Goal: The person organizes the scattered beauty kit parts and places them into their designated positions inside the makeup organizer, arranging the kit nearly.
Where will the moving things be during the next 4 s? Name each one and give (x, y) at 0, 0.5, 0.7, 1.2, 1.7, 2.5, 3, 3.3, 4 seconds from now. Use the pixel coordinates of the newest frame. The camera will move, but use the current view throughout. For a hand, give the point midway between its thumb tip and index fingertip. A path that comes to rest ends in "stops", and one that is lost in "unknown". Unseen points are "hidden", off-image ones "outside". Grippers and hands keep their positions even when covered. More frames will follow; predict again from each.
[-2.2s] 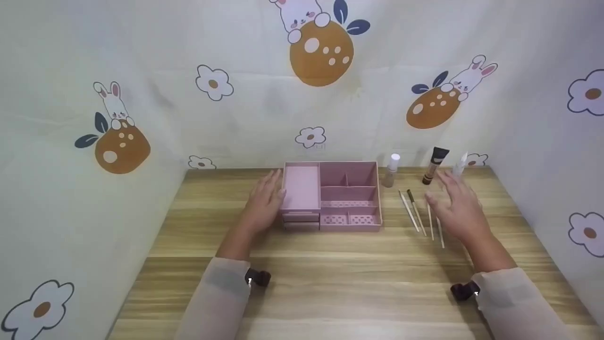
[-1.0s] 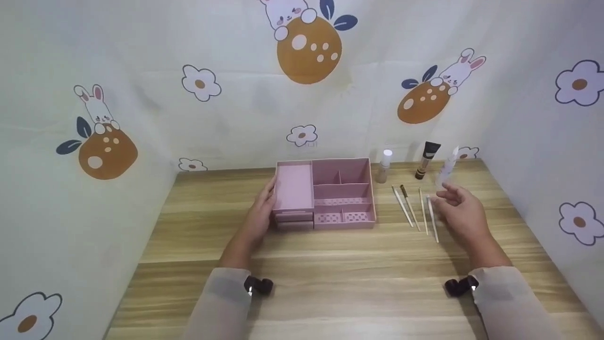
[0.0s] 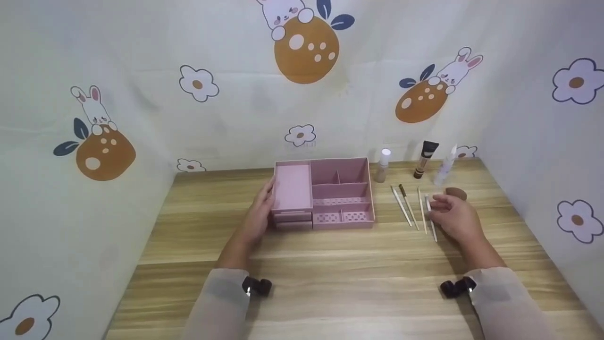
white makeup brush with pale tip: (432, 219) (433, 219) (433, 220) (436, 216) (433, 213) (418, 200) (398, 190) (384, 184) (338, 177)
right hand: (426, 208) (426, 210) (426, 211) (429, 207) (426, 204) (412, 191) (392, 181) (378, 175) (333, 168)

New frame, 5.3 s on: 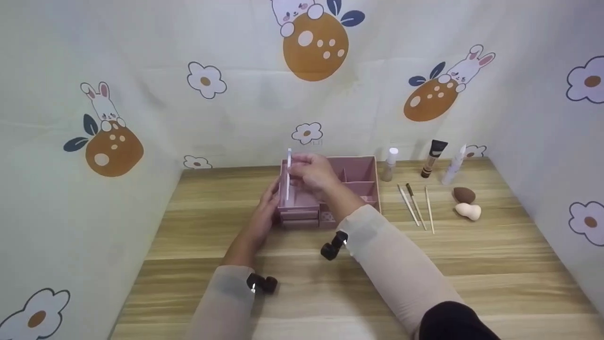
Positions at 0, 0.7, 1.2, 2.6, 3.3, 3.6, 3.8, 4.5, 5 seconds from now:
right hand: (285, 166) (286, 171) (286, 172) (351, 170) (399, 176) (413, 177) (419, 179) (426, 188) (427, 191)

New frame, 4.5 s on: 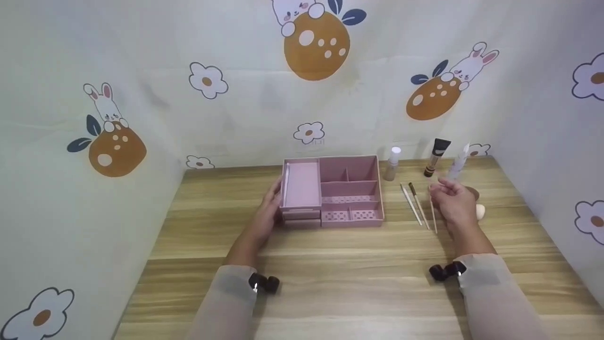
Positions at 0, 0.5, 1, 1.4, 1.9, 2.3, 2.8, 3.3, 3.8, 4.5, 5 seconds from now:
thin cream makeup brush: (433, 211) (433, 211) (433, 211) (433, 209) (434, 210) (435, 210) (434, 207) (429, 200) (425, 196) (407, 191) (379, 184)
right hand: (429, 188) (430, 190) (427, 195) (426, 198) (427, 197) (429, 197) (428, 192) (424, 187) (421, 181) (402, 176) (374, 169)

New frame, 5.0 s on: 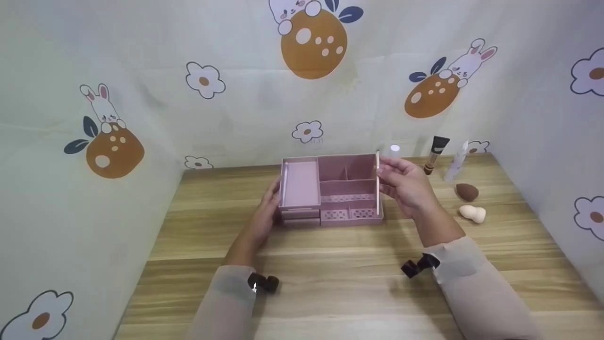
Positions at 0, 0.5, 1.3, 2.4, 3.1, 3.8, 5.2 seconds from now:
thin cream makeup brush: (377, 182) (346, 179) (313, 171) (296, 176) (293, 181) stops
right hand: (372, 167) (343, 165) (310, 159) (293, 162) (291, 169) (295, 166) (381, 167)

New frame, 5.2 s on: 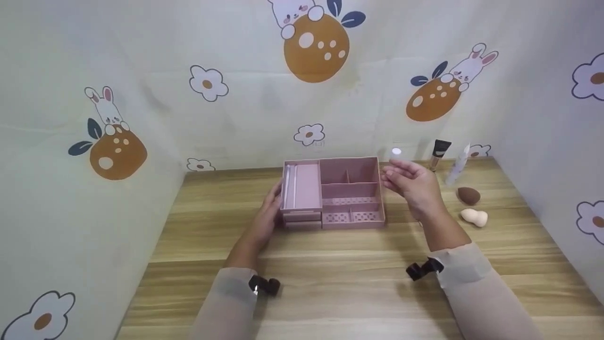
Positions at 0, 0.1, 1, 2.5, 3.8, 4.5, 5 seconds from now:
right hand: (383, 170) (387, 170) (424, 177) (415, 194) (414, 201) (419, 195) (418, 191)

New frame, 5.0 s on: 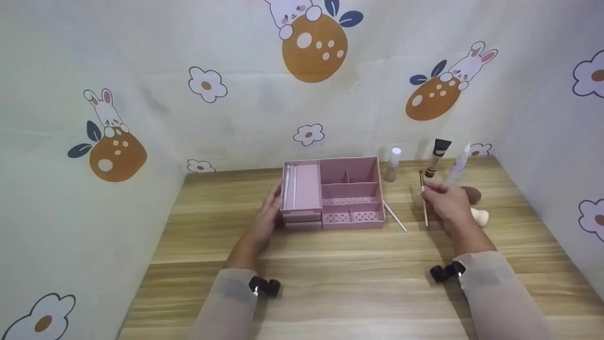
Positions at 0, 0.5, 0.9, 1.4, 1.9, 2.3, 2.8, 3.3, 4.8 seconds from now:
cream makeup brush with dark tip: (424, 198) (418, 192) (408, 189) (381, 181) (351, 184) (331, 180) (313, 176) (304, 178) (306, 188)
right hand: (419, 190) (414, 183) (401, 179) (376, 171) (346, 174) (327, 171) (309, 169) (301, 170) (303, 170)

